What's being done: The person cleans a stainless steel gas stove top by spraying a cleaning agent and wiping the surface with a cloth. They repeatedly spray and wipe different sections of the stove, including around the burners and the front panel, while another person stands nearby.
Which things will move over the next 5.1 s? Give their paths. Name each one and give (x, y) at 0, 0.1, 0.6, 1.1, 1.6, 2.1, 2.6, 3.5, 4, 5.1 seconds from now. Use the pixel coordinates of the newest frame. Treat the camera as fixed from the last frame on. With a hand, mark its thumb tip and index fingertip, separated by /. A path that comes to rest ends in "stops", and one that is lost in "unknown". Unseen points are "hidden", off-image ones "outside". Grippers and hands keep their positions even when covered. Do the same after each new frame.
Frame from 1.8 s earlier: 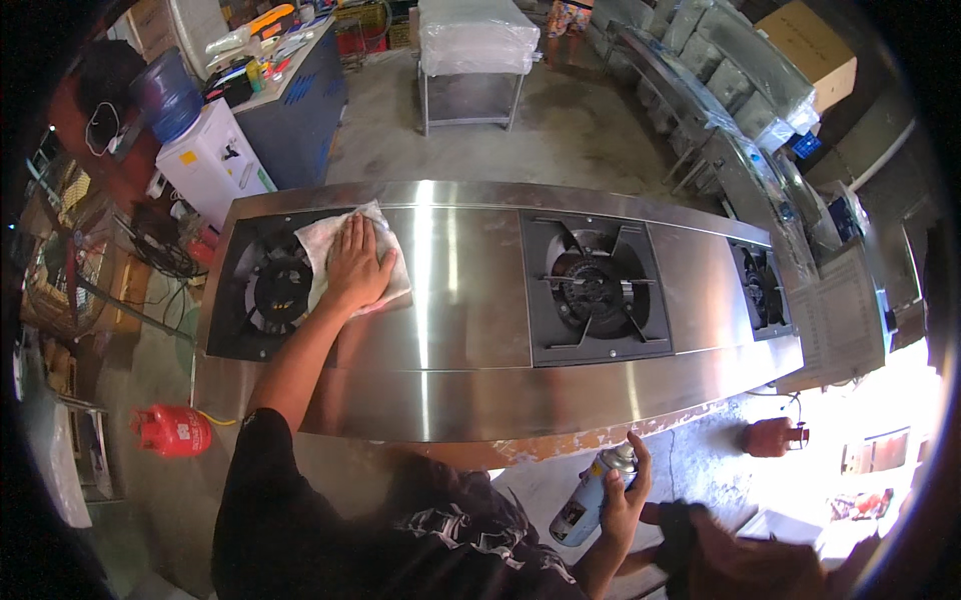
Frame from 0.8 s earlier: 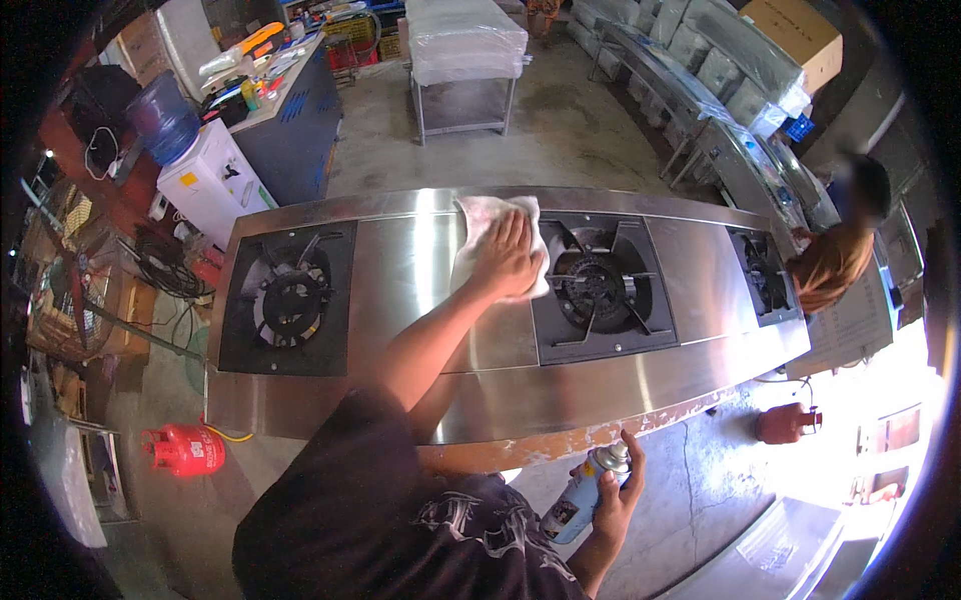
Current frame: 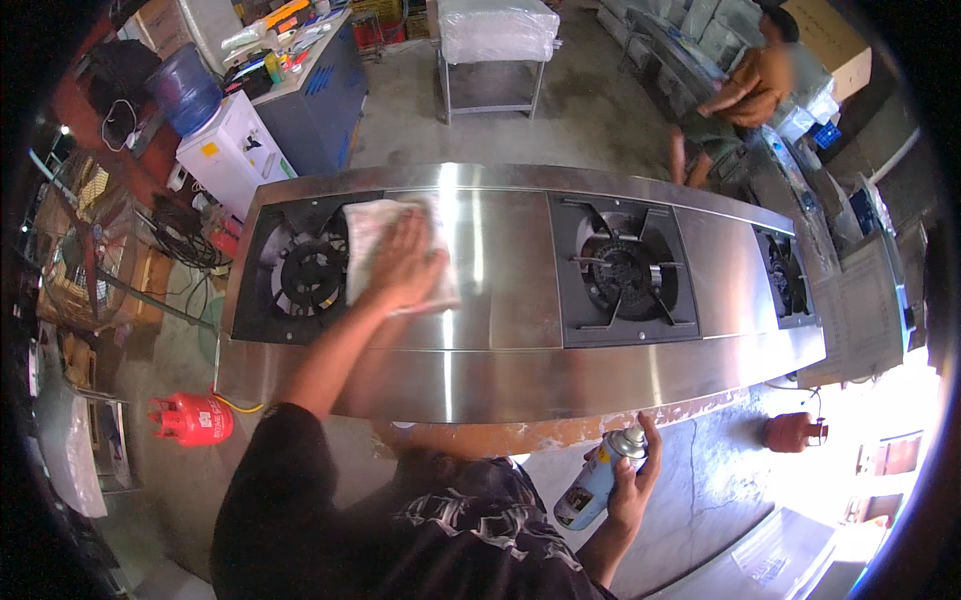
white cleaning cloth: (399, 256) (391, 248) (367, 342) (459, 248) (399, 219) (416, 210) (484, 360) (632, 363) (701, 355) (762, 339)
blue aerosol spray can: (598, 480) (601, 482) (554, 321) (604, 372) (629, 468) (633, 519) (621, 538) (712, 510) (771, 413) (805, 436)
left hand: (443, 251)/(420, 217) (431, 241)/(407, 206) (417, 351)/(392, 303) (500, 253)/(480, 211) (439, 208)/(417, 178) (455, 207)/(431, 176) (522, 392)/(522, 340) (639, 402)/(657, 358) (704, 394)/(713, 352) (761, 373)/(765, 340)
right hand: (622, 459)/(633, 421) (626, 461)/(644, 421) (513, 270)/(532, 243) (611, 322)/(640, 291) (657, 429)/(681, 404) (664, 489)/(689, 464) (654, 513)/(676, 494) (724, 491)/(744, 476) (773, 389)/(786, 378) (813, 416)/(815, 410)

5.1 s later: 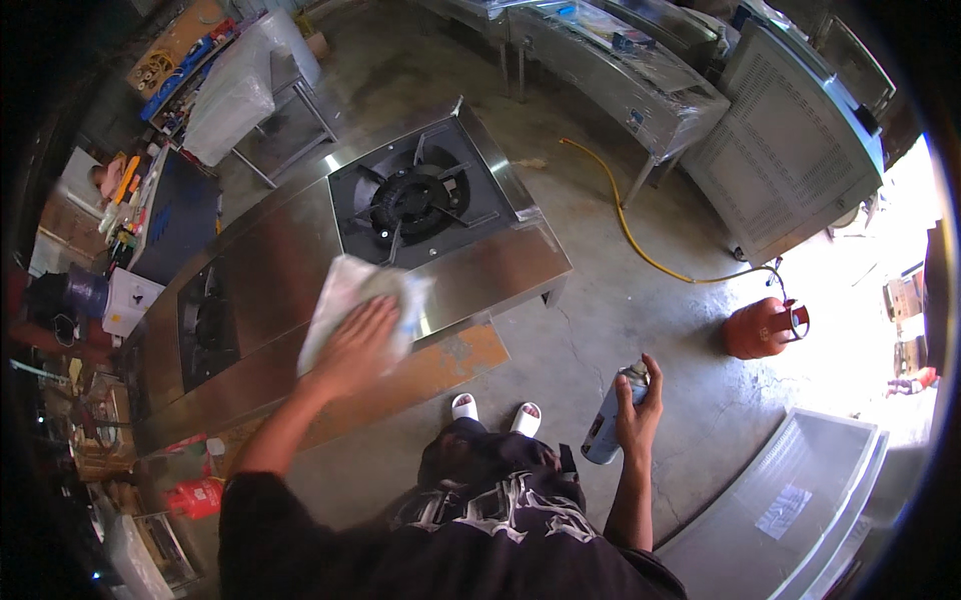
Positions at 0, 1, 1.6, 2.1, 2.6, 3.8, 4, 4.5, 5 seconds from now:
white cleaning cloth: (363, 315) (401, 304) (201, 423) (189, 424) (149, 450) (167, 483) (154, 452) (149, 455) (160, 441)
blue aerosol spray can: (614, 415) (590, 420) (456, 457) (305, 475) (215, 460) (153, 478) (158, 486) (183, 493) (175, 483)
left hand: (393, 357)/(389, 308) (447, 337)/(440, 289) (208, 408)/(193, 401) (200, 417)/(186, 408) (151, 437)/(141, 437) (162, 493)/(166, 482) (155, 466)/(162, 458) (148, 452)/(143, 442) (171, 461)/(162, 443)
right hand: (623, 377)/(643, 358) (594, 379)/(609, 349) (433, 431)/(454, 386) (288, 468)/(286, 430) (217, 471)/(208, 443) (148, 470)/(146, 453) (153, 474)/(150, 457) (175, 477)/(179, 461) (171, 479)/(171, 458)

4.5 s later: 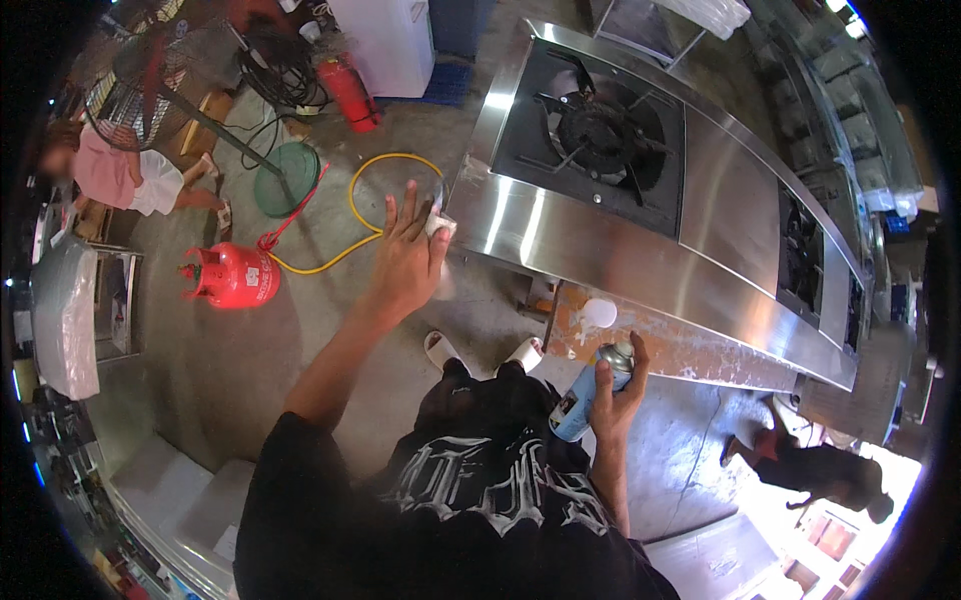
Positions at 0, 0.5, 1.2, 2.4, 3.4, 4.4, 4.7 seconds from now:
white cleaning cloth: (435, 240) (582, 263) (637, 273) (491, 490) hidden (487, 467) (492, 493)
blue aerosol spray can: (589, 394) (614, 378) (651, 415) (706, 440) (548, 349) (491, 313) (501, 376)
left hand: (442, 233)/(430, 199) (609, 324)/(618, 282) (664, 326)/(672, 285) (462, 489)/(452, 487) (504, 474)/(509, 472) (472, 473)/(476, 470) (483, 494)/(486, 492)
right hand: (601, 361)/(630, 335) (610, 367)/(645, 329) (667, 408)/(702, 378) (710, 432)/(719, 388) (517, 352)/(524, 266) (467, 298)/(495, 208) (480, 366)/(506, 293)

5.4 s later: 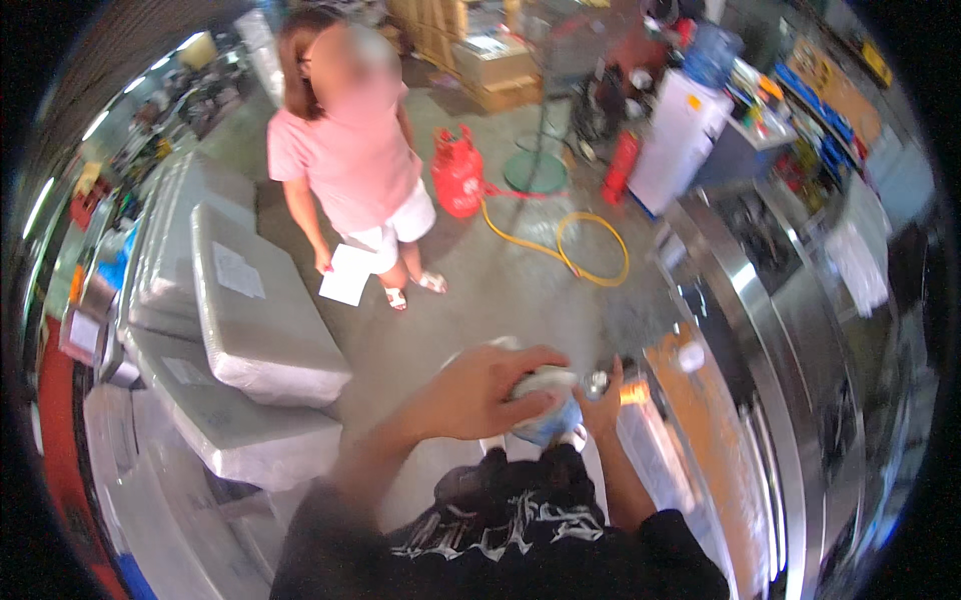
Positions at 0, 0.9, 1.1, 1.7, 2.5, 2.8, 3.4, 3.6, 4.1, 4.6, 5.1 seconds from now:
white cleaning cloth: (538, 402) (491, 534) (476, 521) (409, 506) (412, 490) (412, 488) (417, 491) (417, 492) (415, 493) (433, 483) (402, 482)
blue aerosol spray can: (586, 399) outside outside (545, 568) (533, 558) (532, 558) (535, 560) (533, 559) (533, 559) (534, 550) (533, 551)
left hand: (552, 399)/(558, 366) (505, 521)/(497, 509) (484, 508)/(475, 499) (410, 496)/(407, 499) (418, 478)/(416, 482) (421, 479)/(416, 481) (425, 483)/(415, 484) (424, 481)/(415, 488) (418, 492)/(425, 480) (441, 479)/(430, 476) (414, 472)/(401, 475)
right hand: (572, 387)/(619, 357) (605, 596)/outside (601, 598)/outside (555, 556)/(600, 556) (543, 544)/(590, 548) stops

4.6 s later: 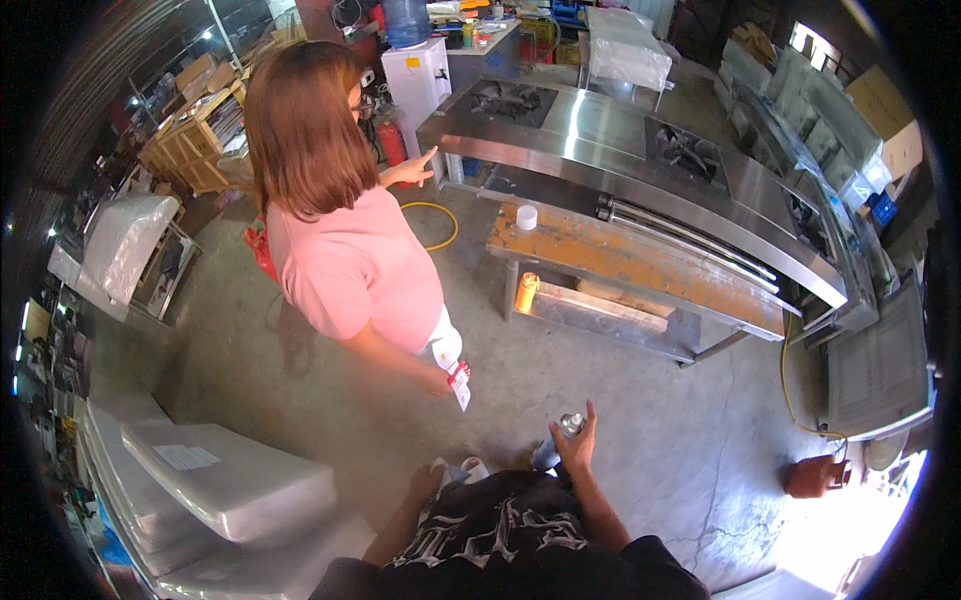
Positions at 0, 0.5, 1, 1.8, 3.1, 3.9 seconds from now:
white cleaning cloth: (443, 474) (426, 498) (429, 498) (429, 487) (541, 463) (552, 453)
blue aerosol spray can: (556, 442) (556, 445) (557, 447) (565, 445) (662, 259) (644, 227)
left hand: (443, 464)/(437, 472) (425, 482)/(421, 494) (433, 482)/(432, 492) (438, 488)/(438, 479) (548, 455)/(535, 458) (563, 449)/(549, 457)
right hand: (551, 427)/(591, 404) (553, 428)/(591, 406) (552, 431)/(592, 407) (559, 429)/(599, 406) (645, 267)/(687, 237) (629, 231)/(670, 200)

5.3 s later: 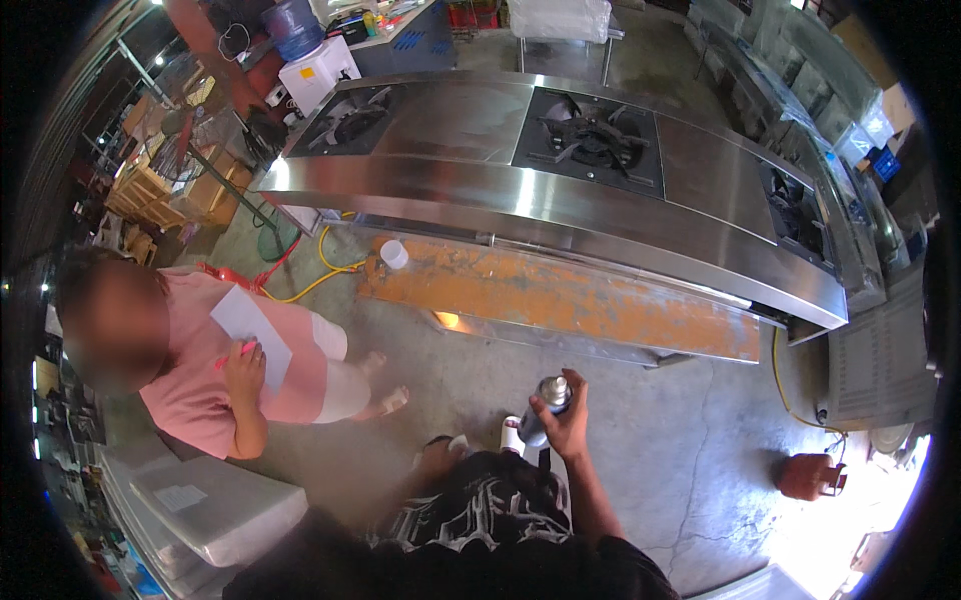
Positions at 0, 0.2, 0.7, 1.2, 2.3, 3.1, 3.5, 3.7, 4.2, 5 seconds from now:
white cleaning cloth: (453, 447) (449, 434) (455, 414) (470, 449) (437, 388) hidden hidden hidden hidden hidden
blue aerosol spray can: (542, 412) (554, 409) (537, 414) (531, 374) (469, 389) (437, 377) (451, 362) (458, 364) (467, 361) (483, 353)
left hand: (465, 445)/(455, 443) (469, 428)/(459, 429) (471, 412)/(462, 406) (479, 439)/(473, 441) (491, 426)/(476, 386) (451, 399)/(435, 371) (472, 381)/(450, 358) (479, 381)/(457, 360) (489, 377)/(463, 359) (504, 372)/(482, 348)
right hand: (533, 400)/(567, 373) (549, 391)/(584, 366) (534, 394)/(572, 371) (517, 359)/(564, 310) (451, 406)/(470, 336) (599, 199)/(600, 193) (596, 191)/(594, 189) (595, 193)/(594, 192) (587, 180)/(588, 176) (579, 234)/(612, 236)

